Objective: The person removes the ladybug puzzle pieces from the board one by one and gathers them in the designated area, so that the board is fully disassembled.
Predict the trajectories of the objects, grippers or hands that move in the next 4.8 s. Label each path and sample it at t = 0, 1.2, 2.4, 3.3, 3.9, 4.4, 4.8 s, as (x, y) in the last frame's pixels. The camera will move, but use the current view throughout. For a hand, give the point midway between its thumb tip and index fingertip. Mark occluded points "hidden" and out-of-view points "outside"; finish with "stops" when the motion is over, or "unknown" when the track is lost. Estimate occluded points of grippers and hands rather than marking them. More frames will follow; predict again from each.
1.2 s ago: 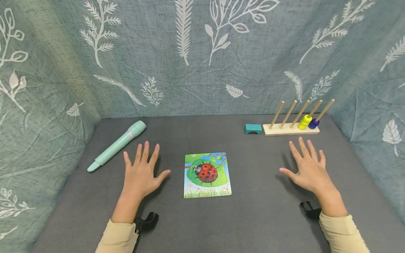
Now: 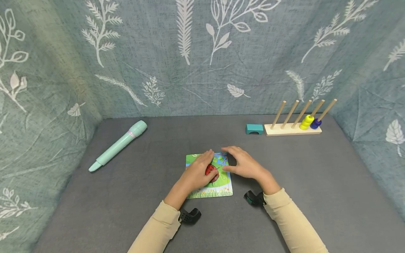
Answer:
blue and green corner puzzle piece: (220, 160) (220, 161) (219, 161) (219, 159) (233, 154) (258, 153) (277, 153)
right hand: (213, 158) (211, 164) (211, 163) (213, 158) (225, 153) (250, 151) (267, 151)

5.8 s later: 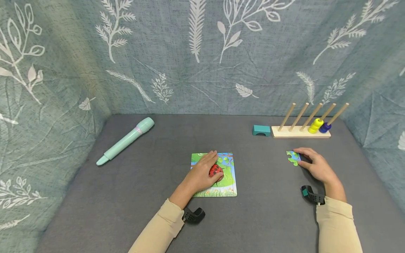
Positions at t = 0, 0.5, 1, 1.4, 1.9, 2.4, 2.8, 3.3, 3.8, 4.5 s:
left hand: (212, 163) (212, 163) (212, 163) (212, 164) (205, 162) (200, 162) stops
right hand: (285, 154) (285, 153) (286, 150) (275, 149) (255, 147) (229, 150) (215, 153) (209, 157) (207, 160) (205, 160)

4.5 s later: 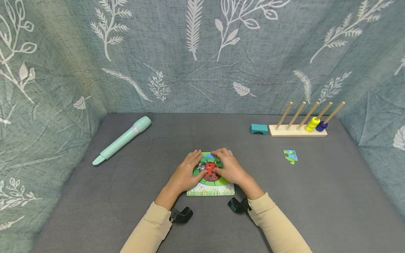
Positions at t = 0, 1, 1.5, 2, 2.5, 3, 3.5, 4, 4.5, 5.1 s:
blue, green and red puzzle piece: (210, 159) (214, 157) (217, 156) (238, 152) (258, 151) (266, 153) stops
right hand: (203, 159) (206, 156) (211, 155) (231, 151) (251, 151) (259, 151) (260, 153) (260, 153) (259, 151) (250, 151)

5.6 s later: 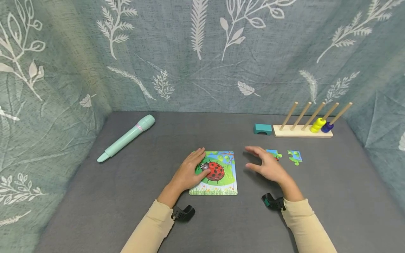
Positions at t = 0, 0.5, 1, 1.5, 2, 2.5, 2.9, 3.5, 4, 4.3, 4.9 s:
green corner puzzle piece with ladybug eyes: hidden hidden (201, 158) (201, 158) (201, 158) (201, 158) (202, 157) (210, 154) (229, 152) (244, 152) (252, 153)
right hand: (236, 155) (215, 157) (198, 158) (195, 161) (196, 157) (194, 157) (195, 155) (204, 153) (222, 150) (237, 150) (246, 151)

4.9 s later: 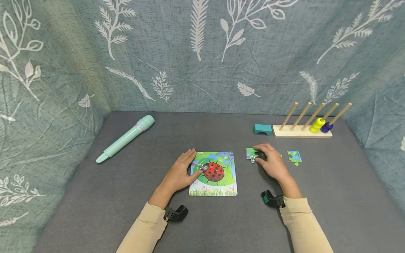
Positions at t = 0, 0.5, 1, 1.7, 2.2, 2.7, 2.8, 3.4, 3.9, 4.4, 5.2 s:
red and light green puzzle piece: (226, 172) (226, 172) (226, 172) (226, 172) (226, 172) (226, 172) (226, 172) (227, 171) (226, 169) (238, 168) (289, 170)
right hand: (245, 152) (246, 152) (241, 152) (219, 169) (219, 171) (219, 171) (219, 171) (219, 170) (220, 169) (231, 166) (280, 169)

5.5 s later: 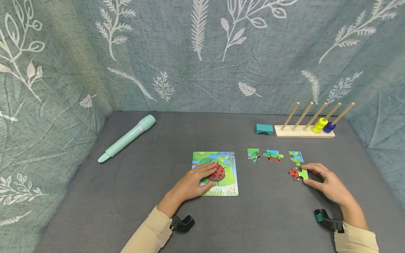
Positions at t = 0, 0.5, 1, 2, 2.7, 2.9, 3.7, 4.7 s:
right hand: (290, 172) (290, 173) (291, 171) (278, 166) (231, 169) (221, 169) (208, 171) (208, 169)

